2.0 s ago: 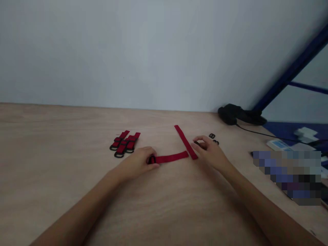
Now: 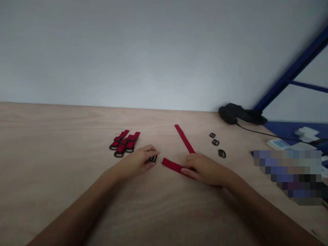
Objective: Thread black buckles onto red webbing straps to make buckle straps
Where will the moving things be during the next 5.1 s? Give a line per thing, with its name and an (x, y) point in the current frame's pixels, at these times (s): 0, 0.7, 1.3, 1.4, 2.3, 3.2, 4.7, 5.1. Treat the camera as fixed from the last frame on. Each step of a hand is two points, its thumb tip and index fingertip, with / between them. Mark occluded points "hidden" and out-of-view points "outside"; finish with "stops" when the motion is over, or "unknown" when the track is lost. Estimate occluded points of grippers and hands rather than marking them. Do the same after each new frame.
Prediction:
red webbing strap: (187, 172) (184, 173) (191, 174) (191, 175) (183, 168) (182, 163) (189, 138) (189, 137)
red webbing strap: (186, 140) (186, 140) (186, 140) (186, 140) (186, 140) (187, 139) (195, 136) (195, 136)
black slider buckle: (153, 159) (169, 161) (188, 144) (202, 139) (208, 139) stops
red webbing strap: (133, 141) (133, 141) (133, 141) (133, 141) (133, 141) (133, 141) (144, 140) (152, 153)
black slider buckle: (132, 141) (132, 141) (132, 141) (132, 141) (132, 141) (132, 141) hidden (153, 153)
black D-ring: (130, 150) (130, 150) (130, 150) (130, 150) (130, 150) (130, 150) hidden (157, 162)
left hand: (154, 162)/(162, 156) (167, 163)/(172, 159) (167, 164)/(174, 154) (166, 166)/(171, 161) (155, 161)/(168, 161) (175, 190)/(187, 180) (145, 150)/(148, 143) (148, 153)/(156, 149)
right hand: (182, 169)/(189, 175) (173, 160)/(172, 163) (191, 144)/(188, 143) (203, 139)/(200, 138) (183, 157)/(181, 154) (187, 148)/(184, 147) (191, 148)/(187, 141) (190, 144)/(187, 140)

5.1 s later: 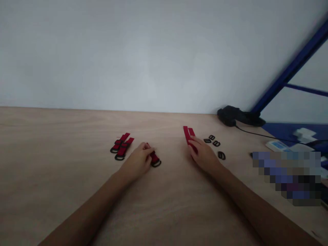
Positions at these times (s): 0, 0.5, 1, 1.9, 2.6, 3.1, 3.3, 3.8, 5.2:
red webbing strap: (152, 155) (164, 167) (166, 168) (166, 172) (168, 173) (168, 173) (169, 174) (168, 162) (170, 169)
black slider buckle: (153, 156) (165, 167) (167, 168) (168, 172) hidden hidden hidden (171, 163) hidden
black D-ring: (157, 164) (176, 174) (181, 171) (179, 170) (181, 169) hidden hidden hidden hidden
left hand: (149, 155)/(156, 151) (164, 171)/(169, 167) (168, 174)/(170, 168) (169, 178)/(174, 172) (169, 179)/(177, 172) (168, 179)/(175, 171) (170, 180)/(177, 173) (170, 168)/(168, 163) (170, 173)/(175, 166)
right hand: (190, 146)/(187, 143) (175, 164)/(172, 159) (170, 173)/(167, 166) (172, 169)/(174, 172) (172, 172)/(176, 174) (171, 173)/(177, 175) (172, 175)/(178, 177) (173, 164)/(178, 169) (173, 167)/(175, 172)

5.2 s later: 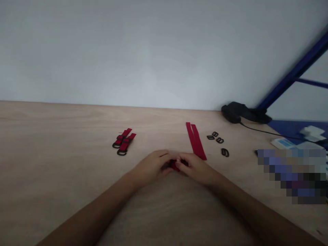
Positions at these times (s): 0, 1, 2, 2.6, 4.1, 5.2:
red webbing strap: (173, 165) (167, 162) (168, 163) (176, 161) (177, 162) (171, 164)
black slider buckle: hidden (176, 162) (174, 164) (165, 158) (146, 156) (146, 156)
black D-ring: hidden hidden hidden (182, 169) (186, 163) (183, 157)
left hand: (172, 169)/(178, 162) (171, 169)/(171, 139) (173, 172)/(179, 163) (168, 165)/(173, 157) (171, 166)/(178, 164) (179, 168)/(184, 156)
right hand: (176, 163)/(178, 168) (176, 160)/(170, 159) (177, 165)/(183, 168) (183, 161)/(190, 168) (180, 168)/(175, 158) (179, 160)/(176, 156)

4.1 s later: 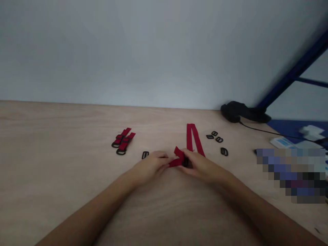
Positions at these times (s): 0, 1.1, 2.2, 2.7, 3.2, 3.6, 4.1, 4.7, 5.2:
red webbing strap: (176, 161) (170, 163) (174, 155) (152, 169) (157, 169) (157, 169) (161, 167) (168, 163) (175, 145)
black slider buckle: (145, 155) (145, 155) (145, 155) (145, 155) (152, 155) (158, 156) (175, 162) (219, 140) (220, 139)
black D-ring: (186, 162) (182, 156) (178, 152) (202, 139) (209, 144) stops
left hand: (170, 165)/(177, 164) (178, 167)/(183, 155) (170, 158)/(176, 152) (169, 170)/(181, 167) (150, 152)/(152, 149) (158, 156)/(162, 149) (169, 168)/(172, 162) (165, 167)/(174, 171) (176, 159)/(176, 153)
right hand: (179, 167)/(174, 158) (178, 159)/(176, 155) (179, 155)/(173, 154) (202, 141)/(197, 139) (211, 143)/(208, 140) (175, 161)/(169, 157) (175, 164)/(175, 161) (220, 136)/(219, 138) (192, 147)/(189, 140)

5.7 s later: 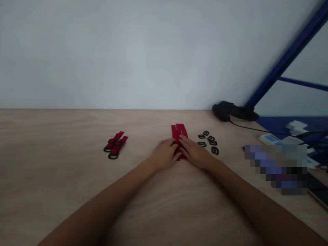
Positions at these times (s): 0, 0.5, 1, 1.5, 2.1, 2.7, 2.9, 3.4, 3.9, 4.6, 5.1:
red strap with black buckles: (118, 147) (126, 147) (134, 147) (163, 160) (161, 169) (164, 169) (164, 168) (167, 166) (168, 167) (165, 169) (161, 165)
left hand: (181, 154)/(179, 147) (139, 138)/(136, 137) (138, 148)/(134, 150) (152, 166)/(162, 155) (156, 174)/(158, 170) (160, 173)/(163, 169) (161, 173)/(165, 168) (161, 170)/(166, 170) (162, 173)/(168, 167) (165, 173)/(169, 168) (162, 173)/(167, 164)
right hand: (181, 148)/(177, 140) (181, 146)/(178, 137) (182, 145)/(178, 136) (165, 165)/(164, 158) (166, 175)/(162, 164) (166, 176)/(166, 169) (164, 176)/(163, 168) (165, 175)/(162, 164) (166, 175)/(163, 166) (167, 167)/(168, 170) (167, 165)/(166, 164)

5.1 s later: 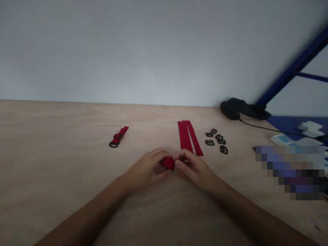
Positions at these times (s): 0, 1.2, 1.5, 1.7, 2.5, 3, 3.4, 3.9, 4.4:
red strap with black buckles: (170, 163) (168, 167) (170, 167) (171, 167) (172, 164) (177, 164) (179, 168) (178, 166) (177, 166)
left hand: (170, 171)/(175, 162) (168, 175)/(177, 164) (167, 176)/(175, 165) (169, 177)/(177, 163) (171, 173)/(175, 162) (168, 167)/(175, 163) (168, 171)/(174, 171) stops
right hand: (175, 164)/(174, 162) (175, 171)/(183, 170) (178, 166)/(186, 172) (178, 164)/(184, 173) (175, 161)/(176, 170) (175, 167)/(176, 162) (172, 173)/(169, 162) (174, 172)/(170, 161) (173, 171)/(170, 160)

